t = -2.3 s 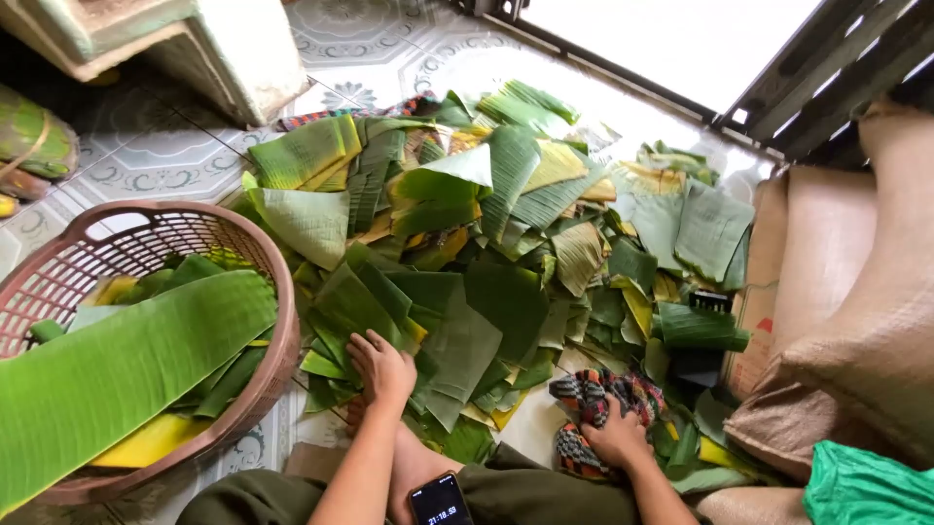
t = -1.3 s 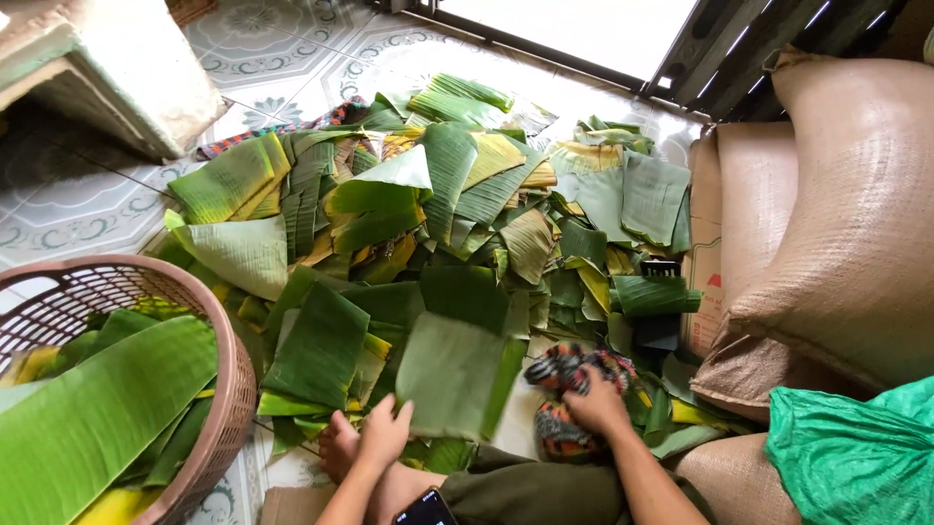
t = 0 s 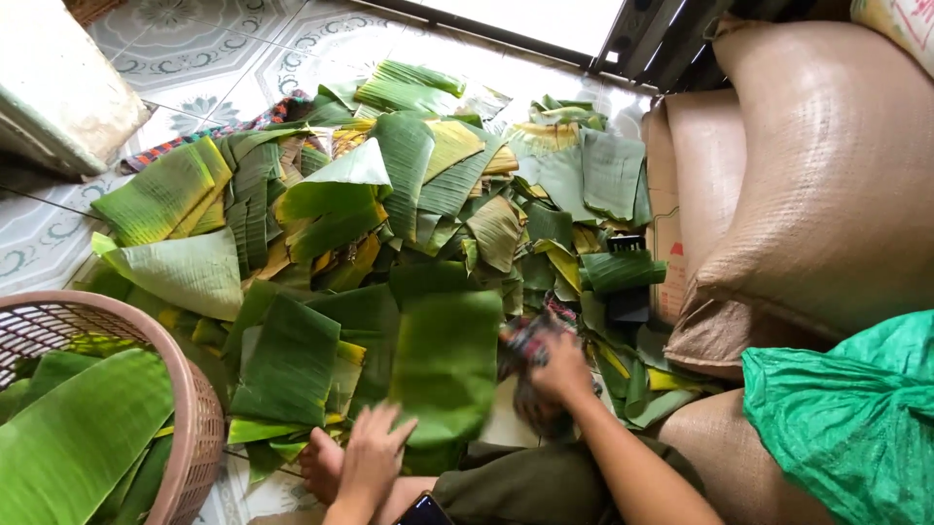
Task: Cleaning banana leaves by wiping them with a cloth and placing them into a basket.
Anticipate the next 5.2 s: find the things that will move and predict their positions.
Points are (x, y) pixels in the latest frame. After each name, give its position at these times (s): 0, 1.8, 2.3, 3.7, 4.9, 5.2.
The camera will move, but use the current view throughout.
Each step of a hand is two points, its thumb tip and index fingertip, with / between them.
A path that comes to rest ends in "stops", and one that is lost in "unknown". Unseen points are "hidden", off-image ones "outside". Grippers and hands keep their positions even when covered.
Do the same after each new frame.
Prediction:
multicolored patterned cloth: (537, 365) (535, 391) (559, 361) (565, 357) (566, 357) (572, 378)
broad rectangular banana leaf piece: (445, 365) (9, 454) stops
long banana leaf piece with folded corner: (410, 368) (410, 368) (410, 356) (404, 363) (408, 360) (560, 333)
curled dark green banana leaf piece: (623, 271) (548, 211) (572, 267) stops
left hand: (398, 434)/(415, 416) outside (448, 420)/(400, 377) (461, 406)/(443, 377) (458, 357)/(444, 367) (521, 314)/(527, 337)
right hand: (538, 373)/(538, 334) (537, 317)/(532, 316) (538, 426)/(536, 366) (528, 411)/(533, 360) (528, 409)/(533, 359) (524, 403)/(537, 368)

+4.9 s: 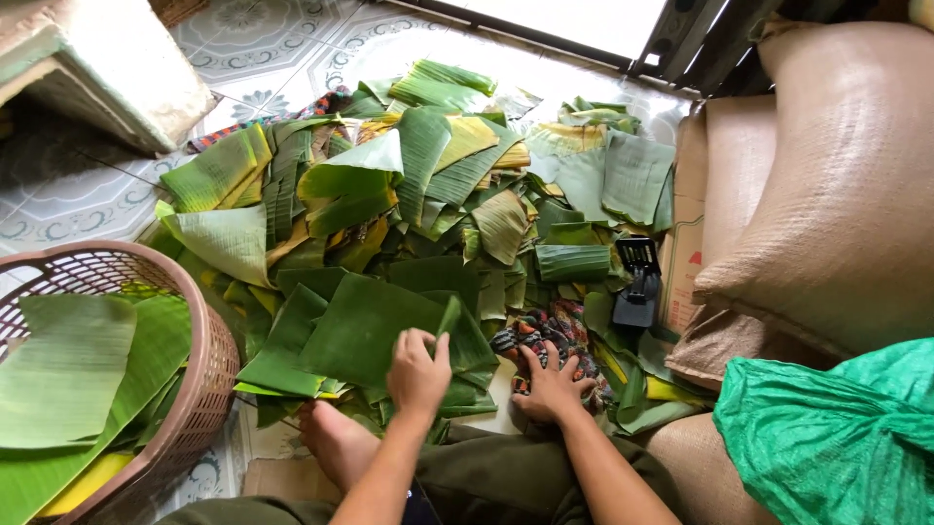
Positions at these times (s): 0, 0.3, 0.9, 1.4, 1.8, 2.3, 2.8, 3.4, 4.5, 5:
multicolored patterned cloth: (552, 350) (561, 374) (563, 346) (452, 337) (515, 352) (601, 364) (397, 381) (533, 338) (565, 366) (560, 365)
long banana leaf piece with folded corner: (397, 335) (520, 314) (439, 348) (480, 345) (450, 364) (434, 328) (418, 340) (345, 352) (98, 354) (98, 354)
oblong banana leaf piece: hidden (366, 326) (366, 326) (366, 326) (366, 326) (366, 326) (366, 326) (366, 326) (401, 345) (444, 335)
left hand: (445, 338)/(433, 347) (483, 292)/(491, 316) (362, 366)/(358, 392) (388, 385)/(380, 396) (387, 380)/(379, 387) (394, 364)/(416, 363) (359, 421)/(363, 425) (271, 406)/(306, 381) (488, 334)/(486, 334) (375, 397)/(384, 391)
right hand: (512, 398)/(525, 351) (513, 394)/(533, 363) (565, 352)/(567, 331) (456, 354)/(466, 327) (510, 386)/(490, 364) (572, 379)/(589, 344) (414, 411)/(388, 396) (517, 363)/(516, 339) (541, 399)/(557, 346) (534, 398)/(554, 344)

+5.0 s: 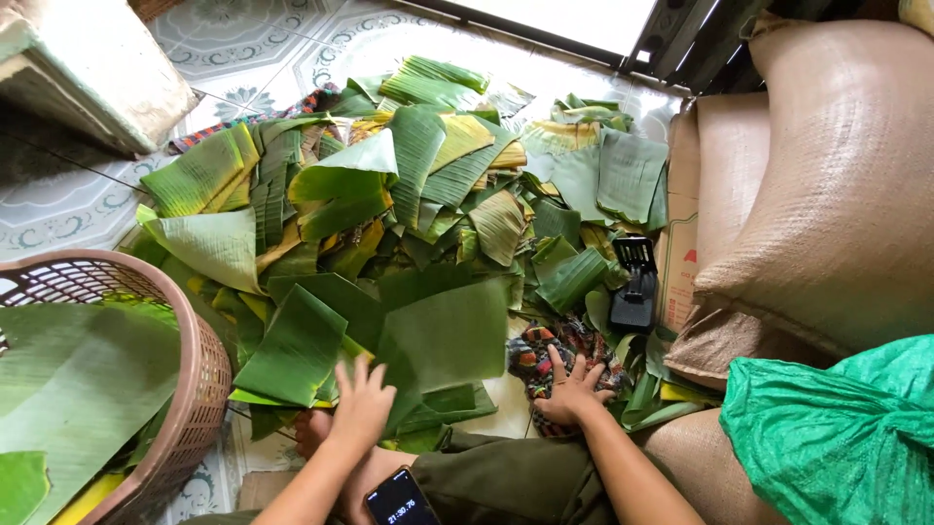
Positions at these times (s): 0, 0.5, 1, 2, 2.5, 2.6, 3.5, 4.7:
multicolored patterned cloth: (560, 369) (559, 368) (560, 363) (475, 353) (589, 376) (583, 370) (593, 376) (417, 385)
oblong banana leaf piece: (442, 340) (444, 358) (435, 350) (425, 366) (484, 387) (466, 390) (500, 375) (430, 369)
left hand: (374, 406)/(383, 399) (377, 401)/(385, 386) (377, 332)/(374, 348) (374, 387)/(356, 393) (415, 392)/(439, 392) (405, 413)/(428, 413) (429, 368)/(442, 360) (358, 384)/(344, 344)
right hand: (535, 401)/(553, 346) (533, 400)/(552, 347) (537, 393)/(556, 347) (479, 388)/(472, 348) (562, 390)/(580, 353) (564, 390)/(581, 353) (550, 378)/(584, 351) (434, 409)/(418, 384)

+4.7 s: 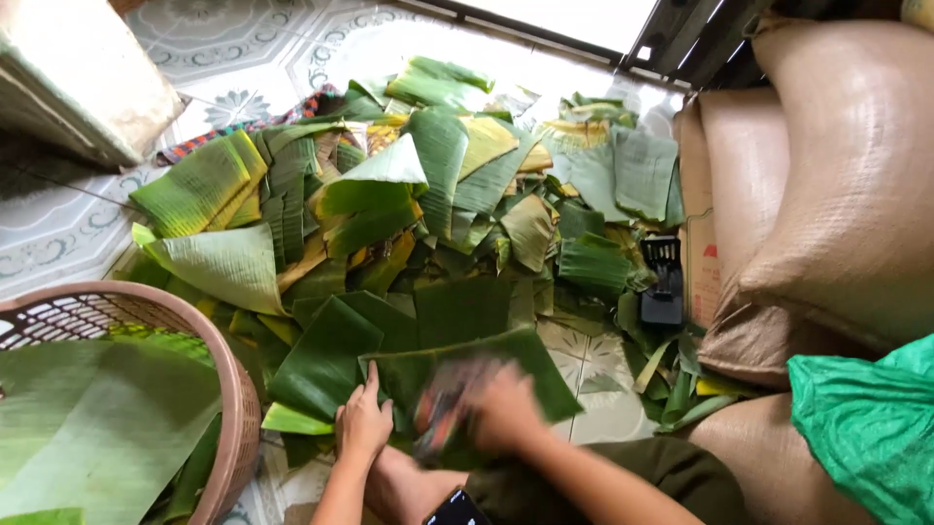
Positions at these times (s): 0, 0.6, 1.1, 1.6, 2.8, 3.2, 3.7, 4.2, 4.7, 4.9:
multicolored patterned cloth: (460, 401) (589, 374) (594, 363) (591, 380) (590, 377) (588, 380) (614, 314) (430, 376) (621, 383) (611, 382)
oblong banana leaf piece: (467, 382) (473, 383) (70, 500) (52, 444) stops
squarish banana leaf piece: (463, 308) (463, 308) (463, 308) (463, 308) (452, 368) (509, 346) (471, 363) (502, 372) (481, 375) (477, 372)
left hand: (389, 402)/(371, 361) (395, 389)/(381, 356) outside (340, 386)/(342, 369) (452, 414)/(445, 389) (471, 371)/(450, 359) (442, 418)/(448, 444) (429, 429)/(426, 432) (436, 405)/(422, 427) (429, 409)/(416, 428)
right hand: (481, 425)/(459, 399) (587, 410)/(585, 361) (579, 401)/(595, 358) (571, 418)/(585, 366) (567, 414)/(585, 361) (566, 414)/(584, 361) (600, 332)/(635, 312) (439, 414)/(426, 383) (550, 379)/(562, 368) (503, 395)/(529, 383)

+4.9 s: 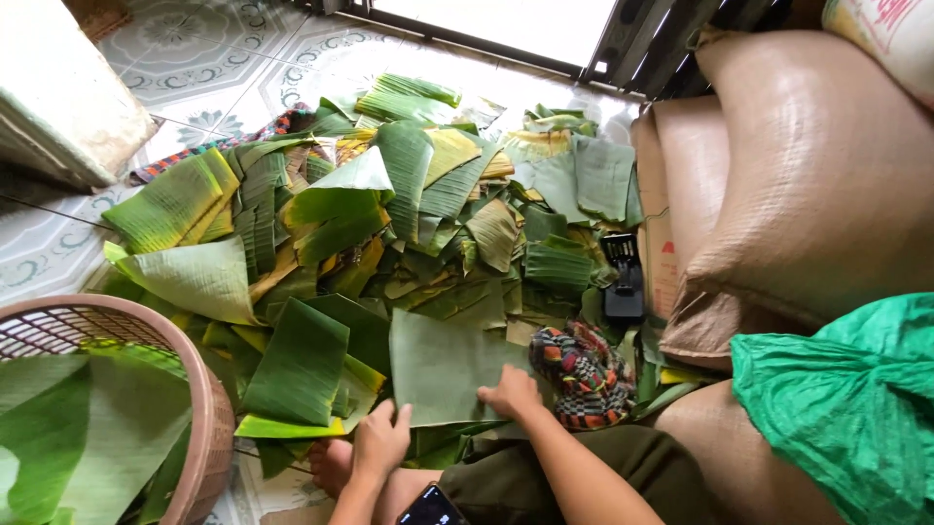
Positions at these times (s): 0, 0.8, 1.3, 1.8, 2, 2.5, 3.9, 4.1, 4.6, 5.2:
multicolored patterned cloth: (582, 375) (582, 375) (582, 375) (582, 375) (582, 375) (582, 375) (582, 375) (572, 366) (431, 391) (544, 357)
squarish banana leaf piece: (452, 369) (427, 387) (411, 418) (419, 439) (420, 438) (420, 441) (426, 428) (430, 435) hidden hidden
small torn banana leaf piece: hidden (512, 349) (428, 358) (434, 380) (440, 385) (442, 381) (432, 368) (440, 369) (437, 344) (434, 386)
left hand: (406, 407)/(395, 427) (390, 400)/(371, 395) (405, 408)/(386, 414) (401, 399)/(383, 419) (407, 393)/(385, 417) (410, 395)/(387, 418) (388, 384)/(383, 407) (400, 385)/(390, 406) (380, 394)/(384, 395) (379, 374)/(379, 376)
right hand: (479, 391)/(505, 379) (494, 375)/(500, 377) (417, 368)/(416, 361) (441, 362)/(443, 328) (434, 344)/(436, 346) (435, 340)/(443, 349) (527, 406)/(499, 406) (554, 403)/(564, 349) (423, 409)/(429, 402) (524, 400)/(522, 357)

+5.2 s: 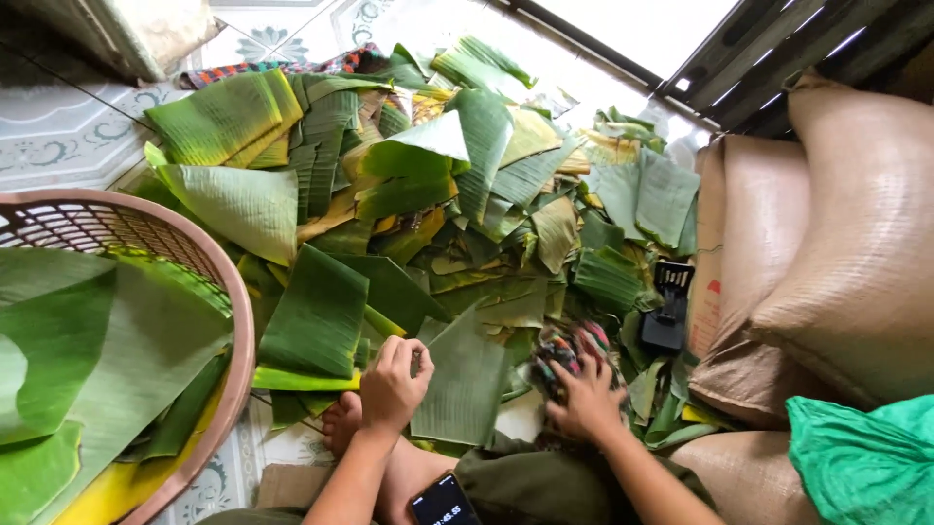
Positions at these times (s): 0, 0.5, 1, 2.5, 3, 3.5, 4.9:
multicolored patterned cloth: (575, 367) (494, 377) (558, 371) (493, 356) (562, 390) (577, 383) (553, 367)
squarish banana leaf piece: hidden hidden (476, 427) (455, 396) (466, 391) (450, 354) (457, 354)
small torn banana leaf piece: (460, 372) (437, 351) (469, 360) (129, 352) stops
left hand: (418, 351)/(418, 353) (434, 397)/(440, 400) (449, 390)/(446, 394) (406, 401)/(401, 413) (417, 412)/(401, 424) (419, 393)/(439, 385) (439, 407)/(438, 397)
right hand: (546, 406)/(551, 362) (477, 412)/(462, 393) (533, 383)/(521, 362) (486, 367)/(474, 347) (546, 416)/(530, 389) (575, 368)/(572, 346) (533, 390)/(522, 355)

